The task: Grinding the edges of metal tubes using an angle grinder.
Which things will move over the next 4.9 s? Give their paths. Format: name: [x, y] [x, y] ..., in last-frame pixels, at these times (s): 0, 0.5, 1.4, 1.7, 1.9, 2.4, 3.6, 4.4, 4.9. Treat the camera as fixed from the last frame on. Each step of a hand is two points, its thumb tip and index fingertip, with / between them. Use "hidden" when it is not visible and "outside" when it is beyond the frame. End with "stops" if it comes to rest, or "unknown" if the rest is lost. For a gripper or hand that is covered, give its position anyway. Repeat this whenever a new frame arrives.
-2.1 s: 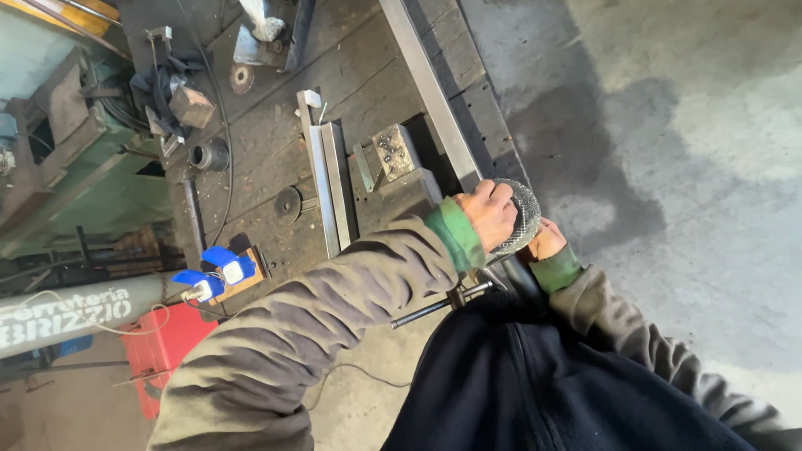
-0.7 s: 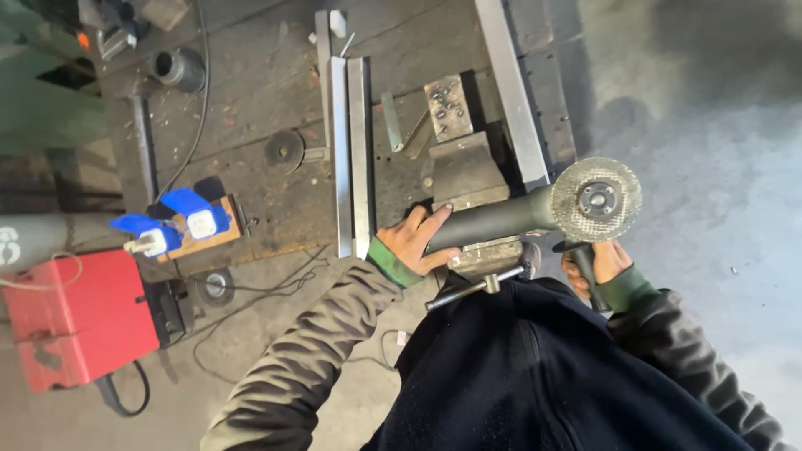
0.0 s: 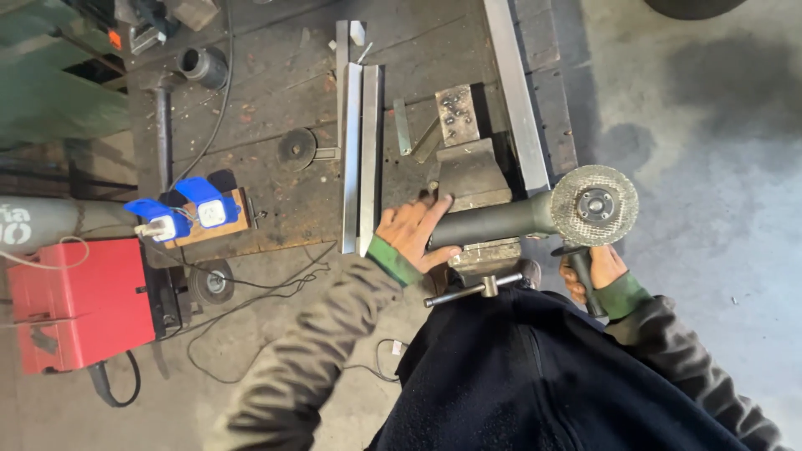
angle grinder: [531, 215] [531, 217] [532, 217] [531, 219] [529, 217] [524, 224] [550, 214] stops
metal vise handle: [476, 289] [478, 286] [488, 277] [487, 280] [487, 277] [488, 283] [493, 293] stops
left hand: [459, 247]/[448, 196] [452, 297]/[448, 294] [474, 297]/[470, 295] [477, 296]/[476, 291] [478, 293]/[477, 290] [480, 300]/[477, 291] [383, 171]/[353, 159] [511, 244]/[527, 197] [506, 245]/[526, 198]
right hand: [595, 224]/[568, 249] [592, 226]/[572, 260] [603, 225]/[575, 261] [592, 227]/[577, 259] [591, 229]/[574, 258] [597, 235]/[569, 265] [522, 293]/[553, 255] [546, 255]/[559, 242] [542, 233]/[554, 230]

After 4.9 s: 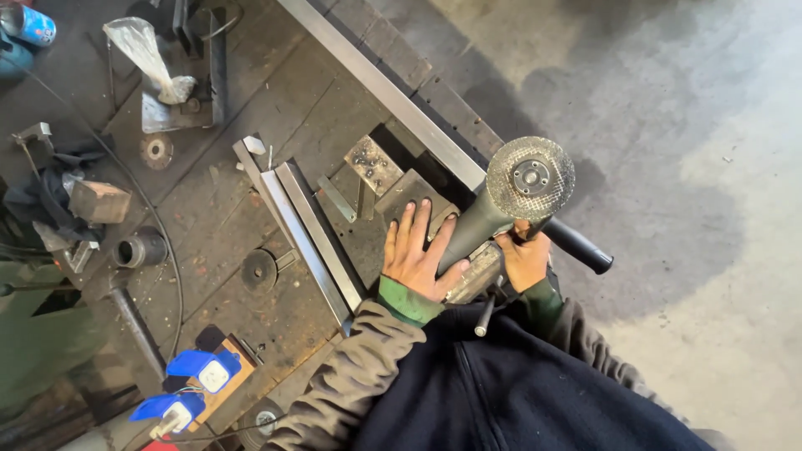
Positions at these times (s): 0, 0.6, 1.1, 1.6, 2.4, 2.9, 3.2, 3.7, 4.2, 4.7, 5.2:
short square metal tube: [306, 247] [306, 247] [306, 247] [306, 247] [306, 247] [306, 247] [306, 247] [306, 247] [319, 253] [318, 355] [591, 349]
left hand: [466, 266]/[454, 219] [468, 263]/[453, 217] [473, 264]/[458, 218] [469, 265]/[456, 219] [505, 242]/[475, 198] [522, 234]/[468, 185] [515, 230]/[470, 193] [461, 221]/[419, 201] [329, 264]/[312, 264] [347, 396]/[350, 362] [675, 404]/[589, 383]
right hand: [493, 233]/[501, 224] [494, 232]/[501, 228] [491, 238]/[502, 232] [487, 238]/[500, 230] [501, 248]/[505, 234] [504, 246]/[505, 237] [505, 235]/[507, 223] [506, 237]/[509, 230] [583, 276]/[568, 263] [647, 198]/[641, 196] [695, 336]/[618, 328]

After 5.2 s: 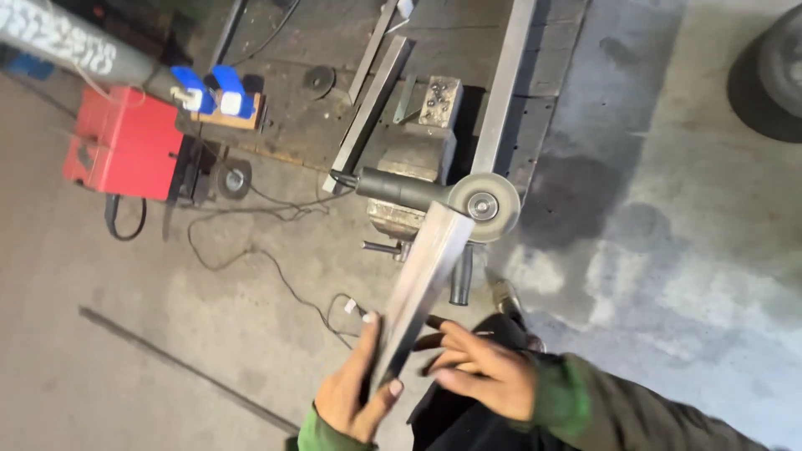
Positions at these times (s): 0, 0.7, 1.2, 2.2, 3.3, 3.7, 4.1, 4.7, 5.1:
short square metal tube: [403, 313] [461, 295] [465, 267] [419, 309] [408, 342] [415, 315] [424, 304] [427, 301] [415, 306]
left hand: [394, 385]/[377, 321] [467, 363]/[438, 318] [480, 336]/[447, 295] [371, 377]/[388, 322] [359, 397]/[376, 346] [365, 374]/[351, 333] [371, 363]/[358, 324] [374, 360]/[363, 321] [361, 364]/[348, 329]
right hand: [451, 379]/[428, 324] [466, 307]/[452, 319] [473, 293]/[461, 308] [397, 331]/[389, 334] [411, 349]/[398, 323] [405, 326]/[401, 310] [419, 314]/[405, 304] [421, 313]/[399, 306] [408, 312]/[389, 315]

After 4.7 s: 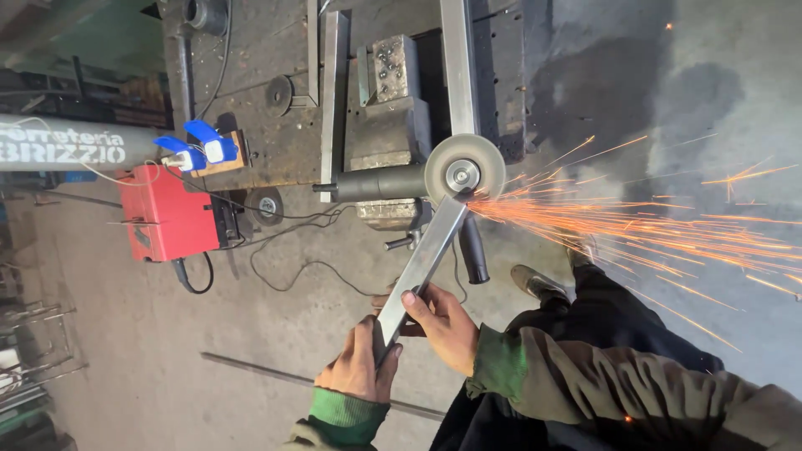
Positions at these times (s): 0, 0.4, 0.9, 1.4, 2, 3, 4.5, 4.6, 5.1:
short square metal tube: [411, 282] [404, 290] [413, 288] [411, 285] [397, 307] [414, 286] [405, 263] [409, 259] [400, 252]
left hand: [394, 354]/[369, 321] [383, 362]/[360, 334] [392, 379]/[388, 319] [391, 373]/[396, 317] [384, 411]/[354, 315] [396, 372]/[396, 321] [365, 328]/[384, 281] [365, 328]/[386, 281] [361, 326]/[381, 277]
right hand: [406, 297]/[389, 297] [397, 300]/[384, 309] [408, 311]/[387, 286] [410, 311]/[390, 298] [405, 301]/[384, 304] [418, 286]/[383, 292] [397, 279]/[372, 247] [397, 279]/[372, 253] [393, 265]/[370, 262]

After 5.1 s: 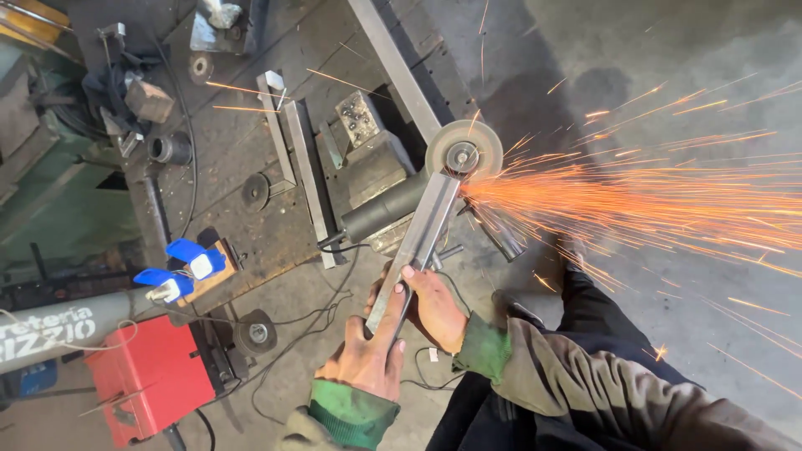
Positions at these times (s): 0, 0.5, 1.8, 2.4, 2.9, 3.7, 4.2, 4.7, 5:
short square metal tube: [409, 259] [375, 341] [336, 195] [333, 197] [322, 252] [314, 180] [349, 173] [348, 125] [334, 239]
left hand: [394, 352]/[398, 291] [296, 419]/[287, 343] [365, 160]/[322, 149] [382, 150]/[339, 147] [343, 221]/[296, 205] [342, 153]/[279, 109] [395, 159]/[354, 118] [395, 112]/[356, 69] [265, 268]/[219, 220]
right hand: [406, 270]/[383, 278] [396, 290]/[369, 310] [396, 195]/[407, 159] [398, 195]/[412, 159] [389, 226]/[391, 193] [399, 189]/[411, 164] [415, 191]/[425, 158] [414, 185]/[430, 150] [374, 236]/[380, 211]

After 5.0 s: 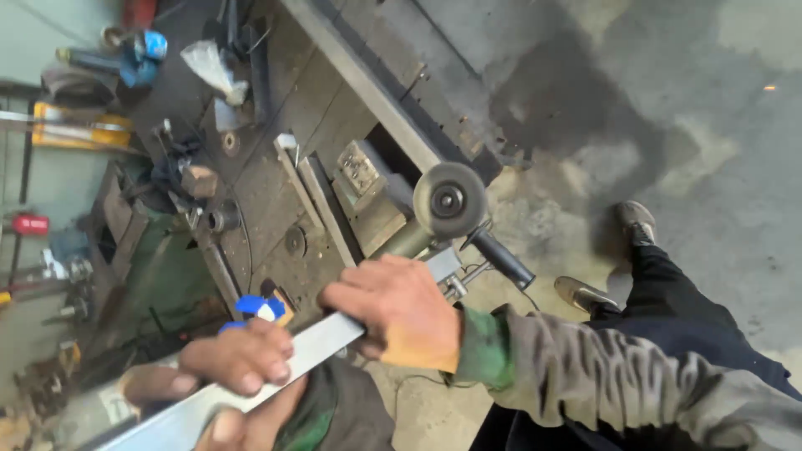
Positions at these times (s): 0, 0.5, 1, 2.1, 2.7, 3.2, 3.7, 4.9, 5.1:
short square metal tube: [294, 355] [419, 341] [416, 311] [397, 376] [404, 415] [436, 379] [447, 387] [383, 327] [330, 352]
left hand: [226, 413]/[184, 381] [419, 400]/[377, 360] [432, 389]/[404, 360] [430, 437]/[424, 420] unknown
right hand: [343, 327]/[339, 308] [404, 366]/[400, 361] [410, 343]/[402, 338] [430, 387]/[429, 366] [403, 394]/[396, 372] [414, 365]/[433, 348] [404, 436]/[377, 403] [397, 313]/[384, 305] [385, 293]/[371, 288]

